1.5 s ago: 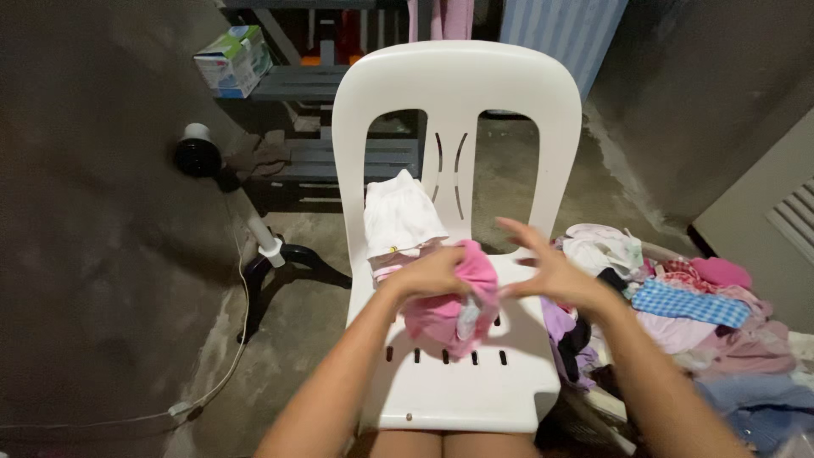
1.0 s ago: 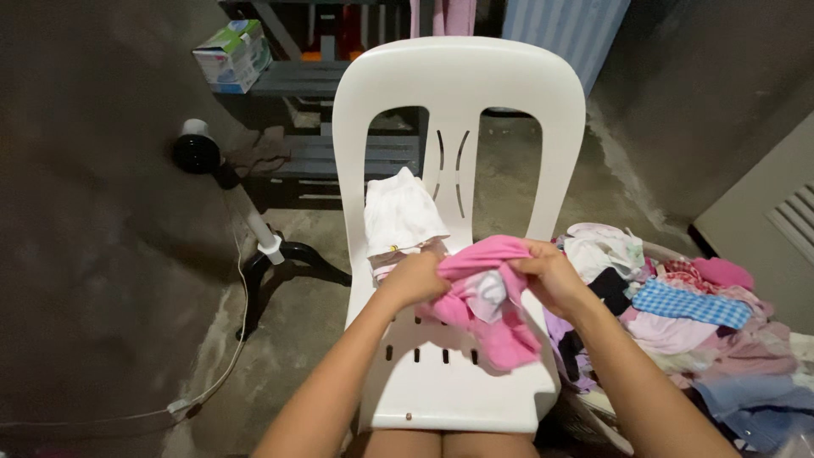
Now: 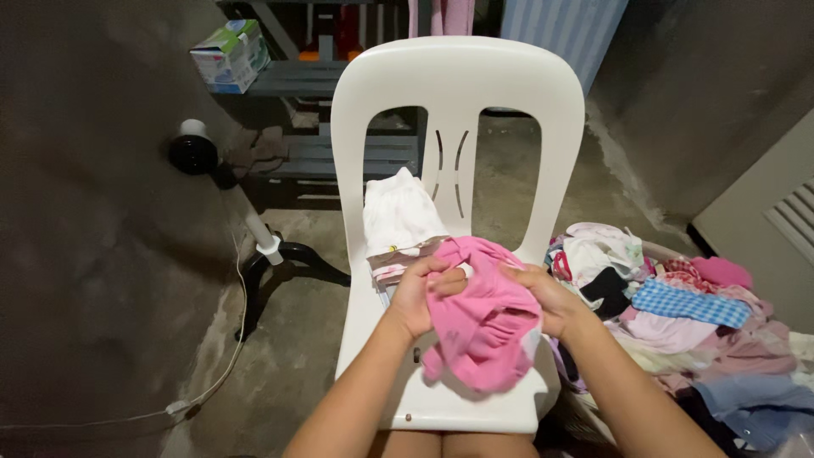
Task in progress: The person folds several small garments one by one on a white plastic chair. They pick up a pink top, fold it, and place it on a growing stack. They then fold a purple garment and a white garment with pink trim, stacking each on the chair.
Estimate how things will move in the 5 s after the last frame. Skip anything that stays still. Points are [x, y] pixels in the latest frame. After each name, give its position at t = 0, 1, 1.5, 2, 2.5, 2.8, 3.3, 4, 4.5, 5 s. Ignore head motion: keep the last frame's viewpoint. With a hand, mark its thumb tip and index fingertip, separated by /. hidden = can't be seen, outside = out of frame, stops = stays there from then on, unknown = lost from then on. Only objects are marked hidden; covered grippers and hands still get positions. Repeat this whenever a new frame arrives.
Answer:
pink top: [481, 312] [447, 304] [451, 314] [445, 314] [477, 289] [490, 304] [479, 313] [492, 311] [465, 332] [469, 334]
left hand: [446, 259]/[434, 275] [441, 291]/[451, 268] [454, 262]/[466, 268] [460, 275]/[465, 270] [447, 276]/[465, 263] [428, 265]/[432, 245] [479, 260]/[479, 250] [410, 285]/[415, 276] [393, 321]/[405, 317] [396, 326]/[403, 317]
right hand: [500, 267]/[481, 272] [476, 304]/[490, 302] [475, 285]/[477, 296] [493, 264]/[495, 265] [574, 221]/[560, 217] [600, 228]/[589, 218] [489, 273]/[478, 259] [541, 280]/[528, 270] [513, 326]/[514, 329] [509, 305]/[512, 305]

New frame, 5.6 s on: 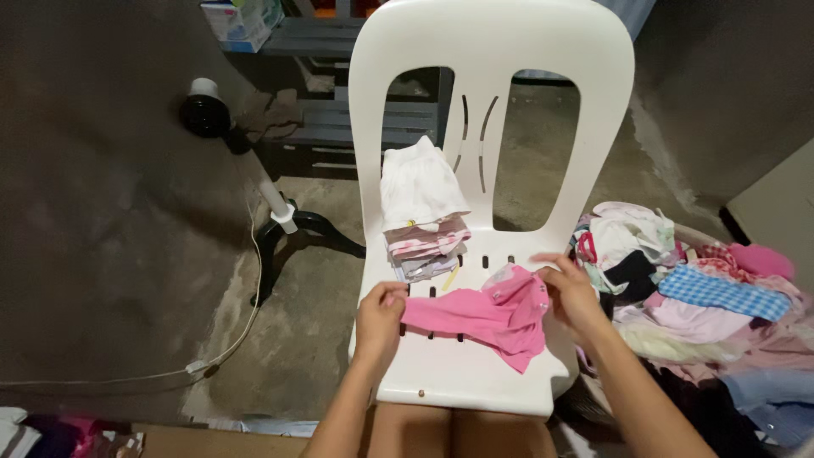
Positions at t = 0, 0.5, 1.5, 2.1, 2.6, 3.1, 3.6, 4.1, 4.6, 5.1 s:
pink top: [487, 316] [494, 320] [493, 329] [495, 314] [496, 324] [497, 329] [495, 330] [491, 327] [489, 321] [485, 322]
left hand: [405, 298]/[408, 286] [445, 302]/[440, 299] [469, 314]/[476, 304] [444, 269]/[454, 268] [483, 294]/[482, 288] [492, 301]/[496, 296] [489, 298]/[480, 299] [486, 302]/[486, 310] [478, 293]/[485, 290] [472, 291]/[480, 287]
right hand: [544, 276]/[533, 268] [525, 281]/[523, 276] [500, 311]/[498, 313] [518, 284]/[515, 287] [510, 303]/[505, 294] [503, 299]/[508, 294] [499, 299]/[499, 290] [501, 297]/[502, 291] [492, 298]/[485, 298] [489, 293]/[488, 292]

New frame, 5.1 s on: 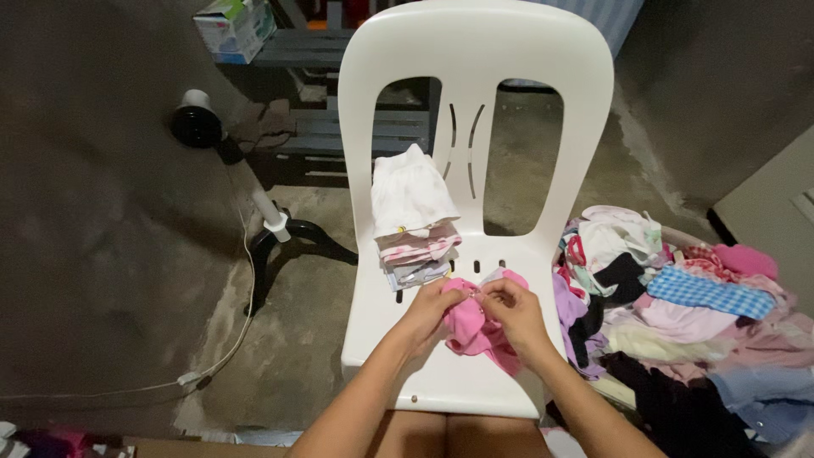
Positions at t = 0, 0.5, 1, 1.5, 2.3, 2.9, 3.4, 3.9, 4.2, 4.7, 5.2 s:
left hand: [464, 294]/[472, 290] [467, 292]/[459, 295] [469, 285]/[464, 282] [471, 280]/[459, 271] [478, 294]/[485, 295] [467, 281]/[475, 289] [468, 280]/[473, 284] [472, 276]/[476, 283] [472, 283]/[474, 284] [456, 282]/[456, 278] [440, 307]/[418, 278]
right hand: [481, 296]/[480, 295] [482, 300]/[481, 292] [483, 296]/[478, 287] [482, 281]/[477, 289] [489, 282]/[483, 284] [488, 291]/[487, 282] [488, 288]/[487, 278] [488, 295]/[485, 281] [487, 296]/[483, 285] [520, 285]/[516, 282] [518, 295]/[536, 291]

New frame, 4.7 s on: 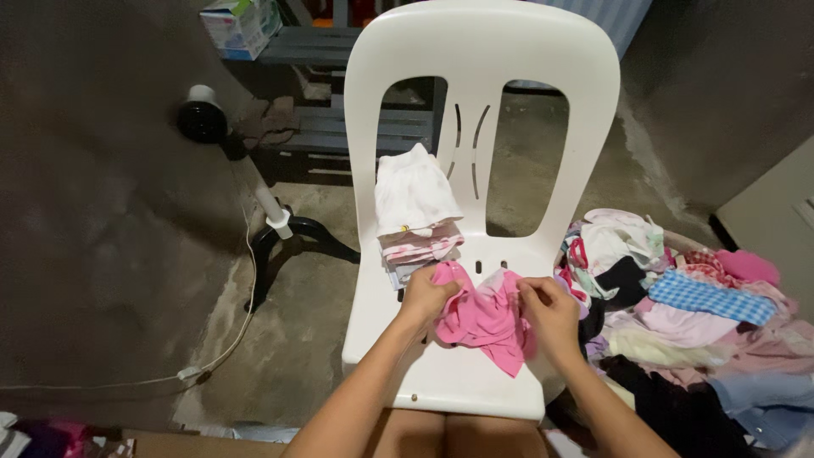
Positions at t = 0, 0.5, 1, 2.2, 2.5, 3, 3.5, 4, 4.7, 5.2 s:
pink top: [483, 317] [486, 318] [497, 302] [489, 227] [509, 243] [553, 215] [597, 249] [560, 252] [583, 190] [533, 263]
left hand: [459, 283]/[460, 279] [443, 308]/[422, 279] [501, 289]/[501, 252] [497, 119]/[496, 122] [465, 147]/[445, 140] [469, 174]/[520, 166] [504, 251]/[530, 254] [494, 178]/[499, 170] [487, 137]/[489, 126] [468, 216]/[485, 221]
right hand: [524, 288]/[520, 284] [521, 297]/[539, 293] [528, 252]/[519, 255] [552, 287]/[557, 273] [599, 249]/[594, 234] [666, 147]/[690, 148] [703, 145]/[690, 152] [670, 185]/[663, 178] [725, 160]/[714, 117] [608, 211]/[586, 213]

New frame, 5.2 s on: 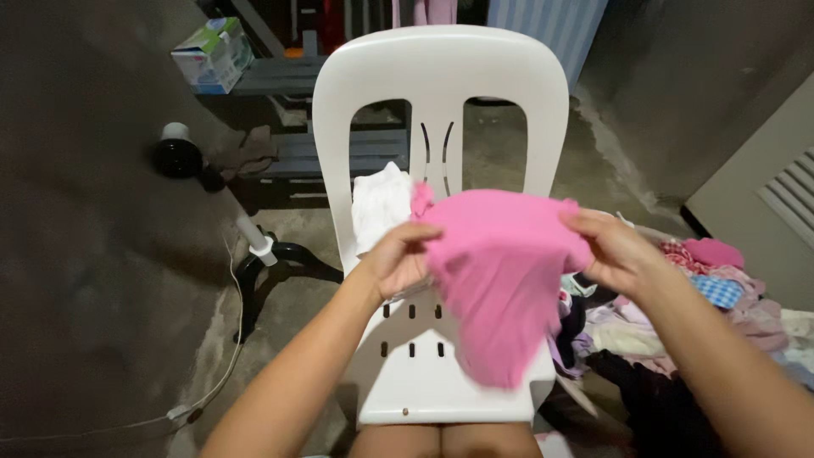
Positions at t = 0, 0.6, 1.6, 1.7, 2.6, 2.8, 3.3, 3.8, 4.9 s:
pink top: [501, 270] [502, 262] [514, 205] [518, 210] [489, 340] [488, 341] [488, 333] [488, 327] [478, 312]
left hand: [436, 231]/[453, 234] [441, 204]/[450, 193] [454, 176]/[449, 173] [441, 193]/[441, 200] [467, 298]/[469, 281] [472, 284]/[467, 261] [468, 267]/[465, 262] [454, 260]/[453, 258] [435, 373]/[441, 339]
right hand: [565, 216]/[548, 219] [582, 189]/[572, 197] [590, 169]/[584, 164] [595, 193]/[589, 184] [500, 273]/[503, 269] [492, 264]/[480, 255] [494, 267]/[496, 261] [505, 250]/[513, 248] [519, 366]/[513, 338]

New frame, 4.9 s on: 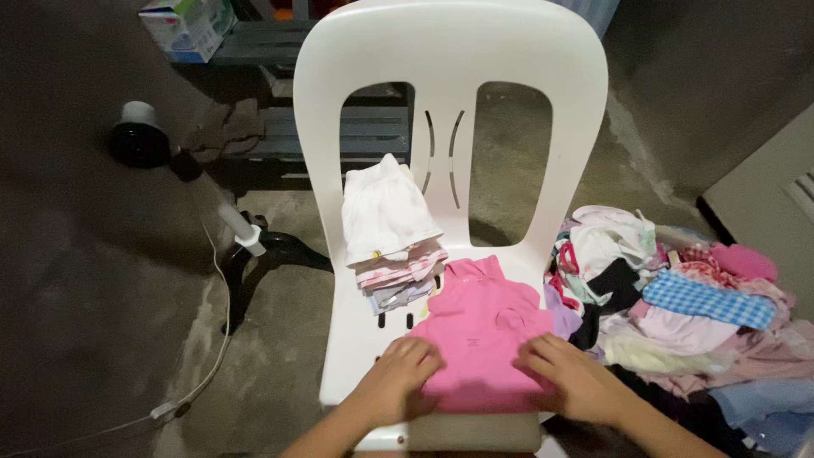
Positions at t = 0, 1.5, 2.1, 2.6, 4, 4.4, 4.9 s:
pink top: [482, 333] [483, 378] [499, 345] [501, 255] [474, 338] [473, 346] [469, 338]
left hand: [433, 403]/[440, 365] [408, 452]/[414, 423] [418, 311]/[419, 290] [401, 248]/[418, 235] [414, 331]/[415, 304] [463, 347]/[462, 317] [450, 392]/[440, 335]
right hand: [527, 397]/[521, 364] [576, 441]/[571, 426] [602, 311]/[597, 303] [632, 234]/[627, 221] [526, 300]/[536, 299] [470, 354]/[467, 315] [489, 394]/[476, 339]

